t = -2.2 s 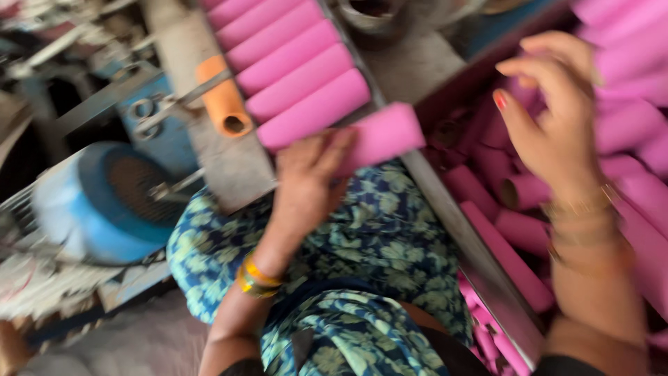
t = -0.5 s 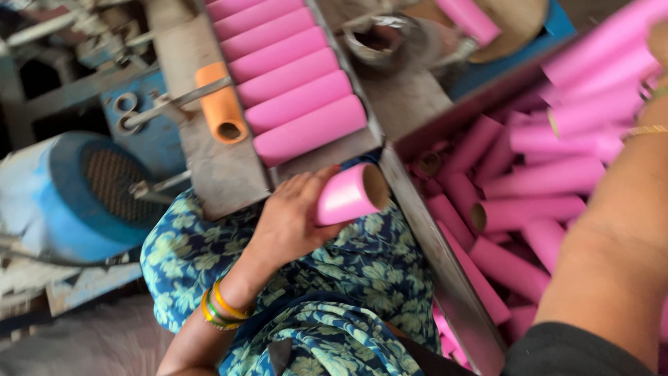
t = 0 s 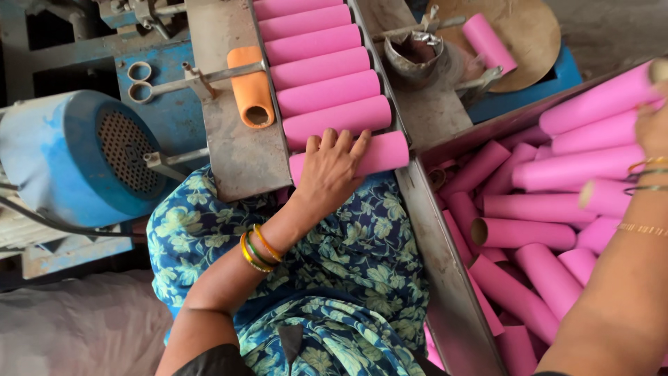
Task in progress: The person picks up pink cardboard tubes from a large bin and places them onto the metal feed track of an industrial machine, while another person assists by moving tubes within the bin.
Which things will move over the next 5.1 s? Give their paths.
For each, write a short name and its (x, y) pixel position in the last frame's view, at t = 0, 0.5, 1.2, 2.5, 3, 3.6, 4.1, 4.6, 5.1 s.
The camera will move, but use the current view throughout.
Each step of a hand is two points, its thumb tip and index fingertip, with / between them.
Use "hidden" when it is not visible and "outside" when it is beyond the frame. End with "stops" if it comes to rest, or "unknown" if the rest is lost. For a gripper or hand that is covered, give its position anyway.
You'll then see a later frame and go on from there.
pink cardboard tube: (350, 157) (280, 93) stops
pink cardboard tube: (603, 99) (564, 107) (338, 172) (299, 101) stops
pink cardboard tube: (605, 133) (559, 178) (363, 203) (313, 103) stops
pink cardboard tube: hidden hidden hidden (446, 198) (335, 208) (317, 129) stops
pink cardboard tube: hidden hidden hidden hidden (474, 170) (495, 178) (421, 191) (354, 192) (304, 127)
left hand: (358, 174)/(367, 127) (392, 243)/(398, 192) (378, 239)/(382, 217) (362, 226)/(364, 187) (361, 225)/(374, 200) (341, 199)/(357, 183) (380, 249)/(389, 210) (361, 219)/(367, 205) (352, 206)/(362, 185)
right hand: (642, 107)/(641, 103) (622, 153)/(636, 139) (448, 157)/(444, 141) (512, 229)/(528, 184) (492, 147)/(506, 123) (535, 174)/(533, 150) (521, 187)/(526, 171) (527, 156)/(522, 145) (515, 164)/(510, 147)

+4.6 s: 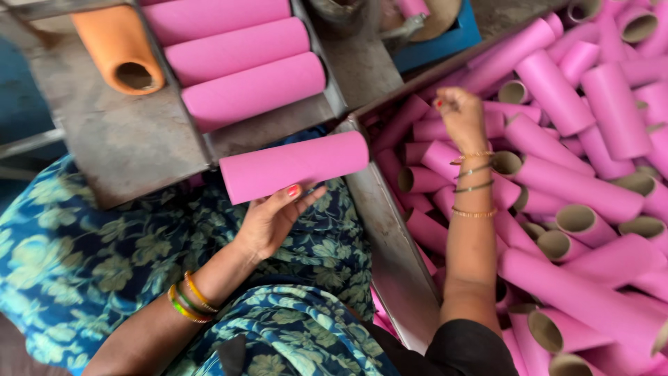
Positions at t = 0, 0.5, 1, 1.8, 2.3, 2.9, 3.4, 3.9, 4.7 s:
pink cardboard tube: (294, 166) outside stops
pink cardboard tube: (400, 123) (406, 122) (451, 104) (277, 140) (242, 16) stops
pink cardboard tube: hidden hidden hidden (424, 100) (436, 102) (404, 140) (262, 61) stops
left hand: (295, 188)/(299, 171) (283, 176)/(290, 149) (298, 190)/(289, 148) (282, 177)/(290, 155) (293, 182)/(298, 152) (314, 204)/(316, 163) (298, 190)/(304, 155) (298, 190)/(302, 155) (307, 219)/(299, 159)
right hand: (441, 104)/(437, 93) (428, 112)/(423, 94) (521, 116)/(529, 96) (436, 92)/(451, 55) (417, 119)/(449, 92) (469, 111)/(456, 105) (444, 113)/(442, 109) (383, 134)/(389, 113) (551, 101)/(543, 95)

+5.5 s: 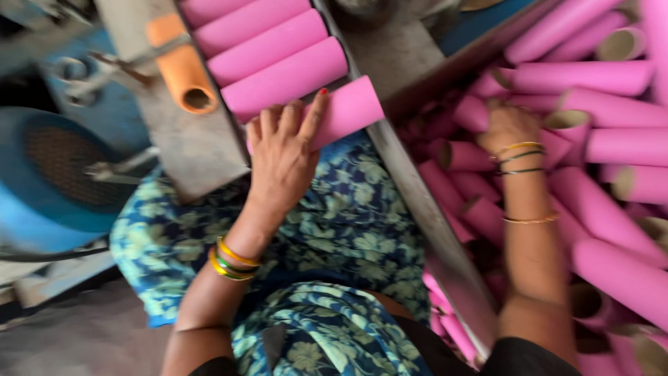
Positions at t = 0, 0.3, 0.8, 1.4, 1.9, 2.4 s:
pink cardboard tube: (318, 117) (340, 108) (355, 76) stops
pink cardboard tube: (506, 127) (540, 94) (404, 124) (321, 112) (324, 91) (324, 91)
pink cardboard tube: hidden hidden hidden (498, 148) (414, 148) (325, 120)
left hand: (309, 142)/(322, 89) (320, 142)/(319, 76) (381, 173)/(365, 98) (329, 155)/(318, 93) (365, 176)/(388, 116) (301, 150)/(307, 101)
right hand: (485, 137)/(494, 109) (509, 104)/(554, 65) (470, 91)/(474, 61) (487, 127)/(490, 133) (520, 63)/(507, 64) (482, 114)/(490, 92)

